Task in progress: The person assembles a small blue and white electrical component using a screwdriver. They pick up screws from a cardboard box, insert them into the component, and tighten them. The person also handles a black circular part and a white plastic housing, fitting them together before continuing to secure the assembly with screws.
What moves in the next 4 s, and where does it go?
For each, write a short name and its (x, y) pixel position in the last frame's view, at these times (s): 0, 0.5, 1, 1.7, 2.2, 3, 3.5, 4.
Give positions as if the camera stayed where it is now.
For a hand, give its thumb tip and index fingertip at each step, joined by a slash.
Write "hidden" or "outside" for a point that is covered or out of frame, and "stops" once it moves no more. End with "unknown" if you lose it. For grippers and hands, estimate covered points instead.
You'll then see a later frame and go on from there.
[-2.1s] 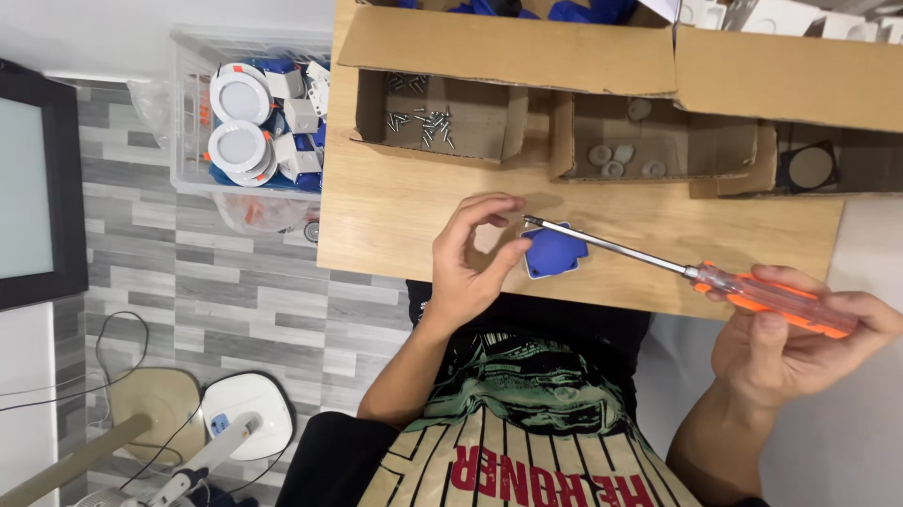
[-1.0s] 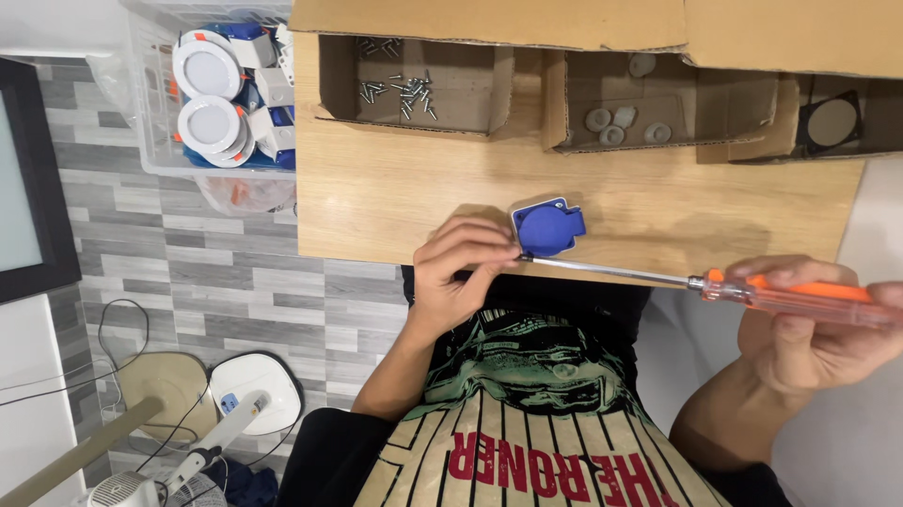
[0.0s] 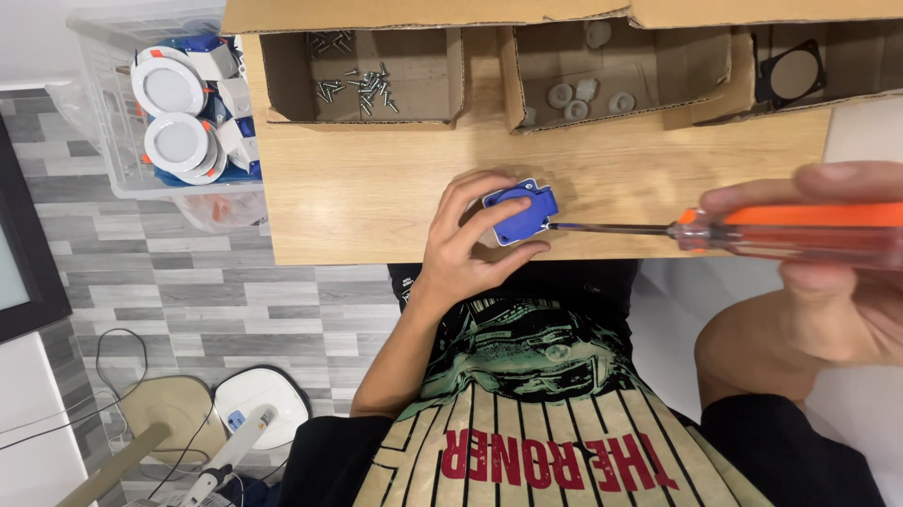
orange-handled screwdriver: (705, 232) (654, 244) (636, 259) (644, 245) (630, 262) (633, 249) (628, 245) (628, 263)
small silver screw: (547, 227) (547, 220) (549, 222) (561, 222) (562, 221) (578, 216) stops
left hand: (553, 254)/(527, 209) (553, 245)/(530, 205) (549, 236)/(532, 204) (550, 236)/(533, 203) (520, 246)/(546, 201) (536, 247)/(548, 206) stops
right hand: (812, 266)/(803, 179) (648, 320)/(672, 244) (697, 257)/(710, 280) (567, 244)/(688, 235) (683, 284)/(666, 262) (547, 290)/(646, 221) (669, 245)/(651, 244) (554, 236)/(638, 247)

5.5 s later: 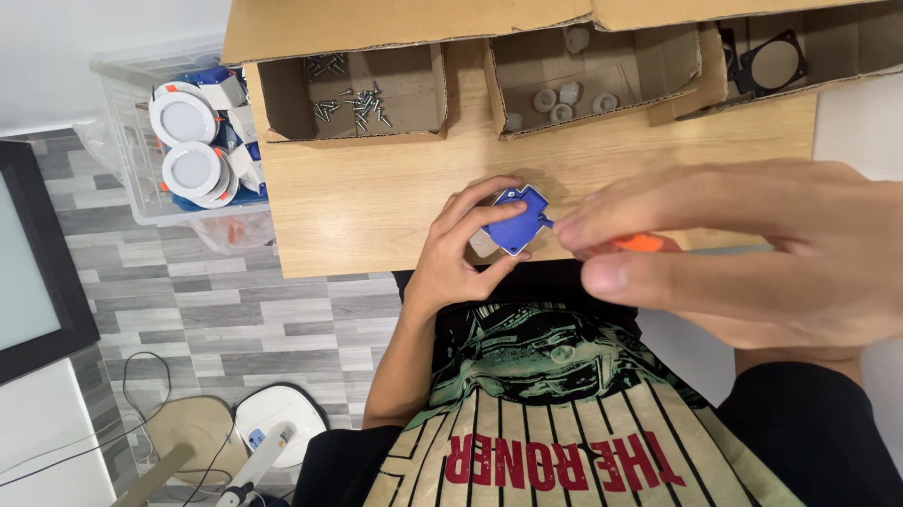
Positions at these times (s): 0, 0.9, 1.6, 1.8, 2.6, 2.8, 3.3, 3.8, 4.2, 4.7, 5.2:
orange-handled screwdriver: (621, 244) (600, 238) (643, 255) (623, 250) (574, 237) (579, 217) (670, 242) (468, 105) (452, 97) (447, 102) (506, 106)
left hand: (531, 258)/(526, 215) (532, 257)/(530, 222) (526, 250)/(534, 230) (529, 256)/(527, 237) (543, 255)/(527, 230) (555, 247)/(523, 222) (562, 253)/(526, 225) (567, 257)/(516, 221) (565, 250)/(504, 209) stops
right hand: (603, 276)/(562, 257) (659, 296)/(590, 259) (524, 243)/(562, 240) (643, 295)/(585, 250) (509, 258)/(560, 202) (530, 220)/(589, 186) (691, 266)/(625, 236) (506, 141)/(538, 96) (486, 133)/(505, 91) (480, 126)/(504, 95) (551, 149)/(590, 119)

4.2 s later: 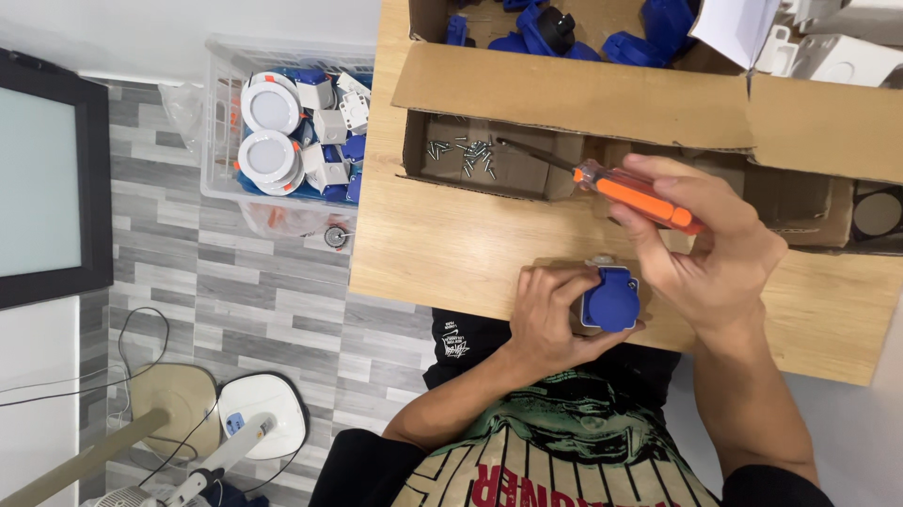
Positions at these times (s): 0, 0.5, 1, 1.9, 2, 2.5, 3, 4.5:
orange-handled screwdriver: (598, 179) (595, 183) (649, 201) (672, 227) (681, 233) (735, 338) (743, 338) (833, 393)
small silver screw: hidden hidden (518, 146) (534, 155) (529, 163) (517, 269) (518, 280) (623, 331)
left hand: (645, 333)/(598, 282) (650, 332)/(598, 282) (652, 338)/(599, 286) (599, 319)/(568, 267) (573, 298)/(551, 260) (530, 289)/(517, 260) (517, 291)/(519, 284) (615, 344)/(622, 294)
right hand: (617, 216)/(660, 191) (616, 211)/(658, 194) (678, 247)/(736, 236) (705, 276)/(762, 274) (719, 280)/(780, 278) (799, 386)/(889, 392) (814, 385)/(885, 374) outside/(853, 363)

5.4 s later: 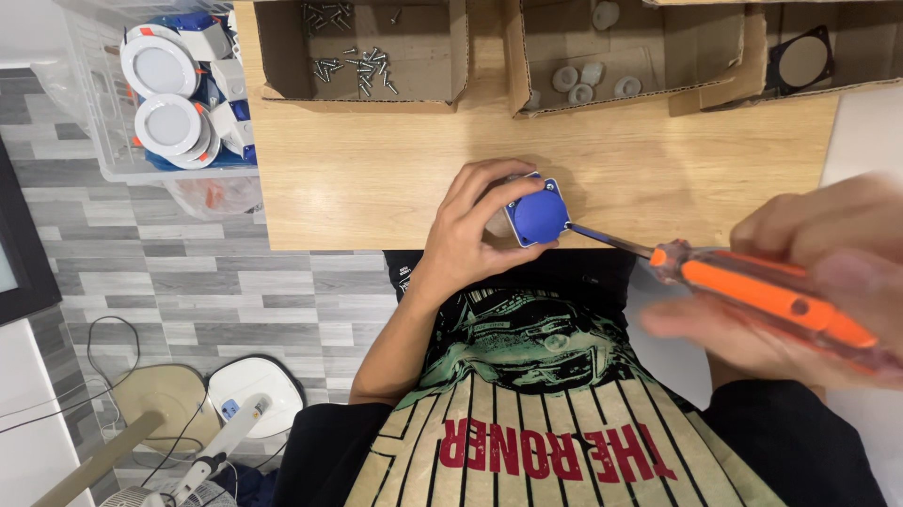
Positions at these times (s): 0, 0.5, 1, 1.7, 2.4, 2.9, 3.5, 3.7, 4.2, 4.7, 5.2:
orange-handled screwdriver: (705, 270) (706, 264) (700, 276) (697, 259) (684, 269) (681, 262) (666, 260) (679, 265) (664, 266) (671, 288) (655, 254)
right hand: (767, 292)/(709, 281) (709, 253)/(671, 246) (777, 303)/(708, 264) (738, 233)/(657, 245) (676, 308)/(687, 269) (749, 318)/(700, 279) (661, 279)/(756, 290) (734, 322)/(689, 287) (610, 289)/(680, 257) (709, 313)/(667, 290) (622, 295)/(679, 239)

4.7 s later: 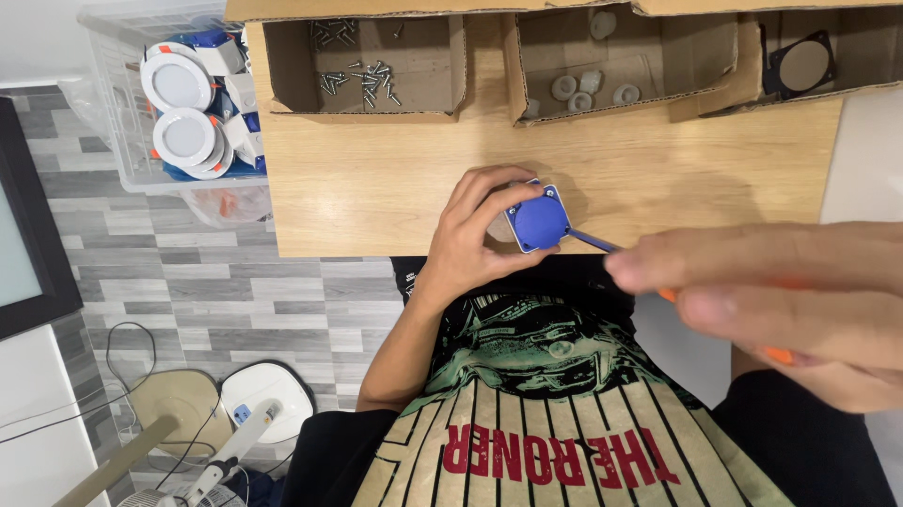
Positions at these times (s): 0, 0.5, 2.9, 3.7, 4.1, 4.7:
orange-handled screwdriver: (666, 290) (649, 257) (644, 258) (515, 104) (478, 72) (660, 210)
small silver screw: (550, 192) (550, 191) (536, 187) (534, 183) (537, 184) (527, 189)
small silver screw: (567, 231) (569, 231) (568, 216) (570, 211) (570, 214) (560, 216)
small silver screw: (398, 30) (398, 30) (398, 30) (393, 30) (390, 30) (434, 187)
left hand: (562, 253)/(543, 198) (563, 254)/(544, 197) (571, 234)/(526, 198) (569, 234)/(526, 194) (575, 247)/(526, 194) (422, 234)/(403, 194)
right hand: (706, 315)/(660, 292) (618, 297)/(672, 241) (706, 230)/(634, 260) (545, 131)/(609, 117) (508, 103)/(532, 85) (739, 237)/(807, 212)

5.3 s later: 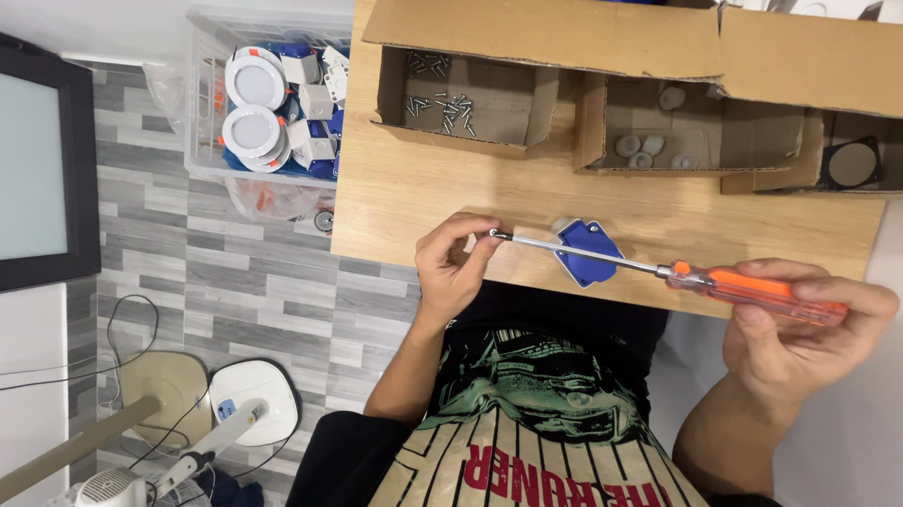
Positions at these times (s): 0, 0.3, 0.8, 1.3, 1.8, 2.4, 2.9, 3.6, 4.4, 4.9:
orange-handled screwdriver: (689, 277) (685, 280) (707, 294) (801, 342) (800, 339) (786, 325) (776, 333) (773, 306) (765, 294) (766, 319)
blue and white electrical socket: (587, 253) (587, 253) (587, 253) (587, 253) (590, 258) (588, 263) (587, 269) stops
small silver screw: (593, 227) (593, 227) (593, 227) (593, 227) (581, 231) (568, 251) (569, 261) stops
small silver screw: (619, 257) (619, 257) (619, 257) (619, 257) (620, 246) (607, 236) hidden hidden hidden hidden
small silver screw: (492, 232) (493, 233) (514, 251) (575, 297) (606, 285) (629, 269) (621, 270) (630, 267) stops
left hand: (502, 242)/(500, 233) (499, 240)/(501, 230) (518, 256)/(518, 249) (581, 342)/(591, 291) (572, 283)/(596, 251) (600, 304)/(605, 246) (607, 312)/(608, 245) stops
right hand: (753, 313)/(817, 299) (740, 316)/(814, 305) (763, 330)/(822, 314) outside/(855, 321) outside/(848, 311) (826, 365)/(863, 326) (721, 297)/(773, 341) (762, 333)/(788, 286) (732, 359)/(816, 296) (849, 382)/(784, 293)

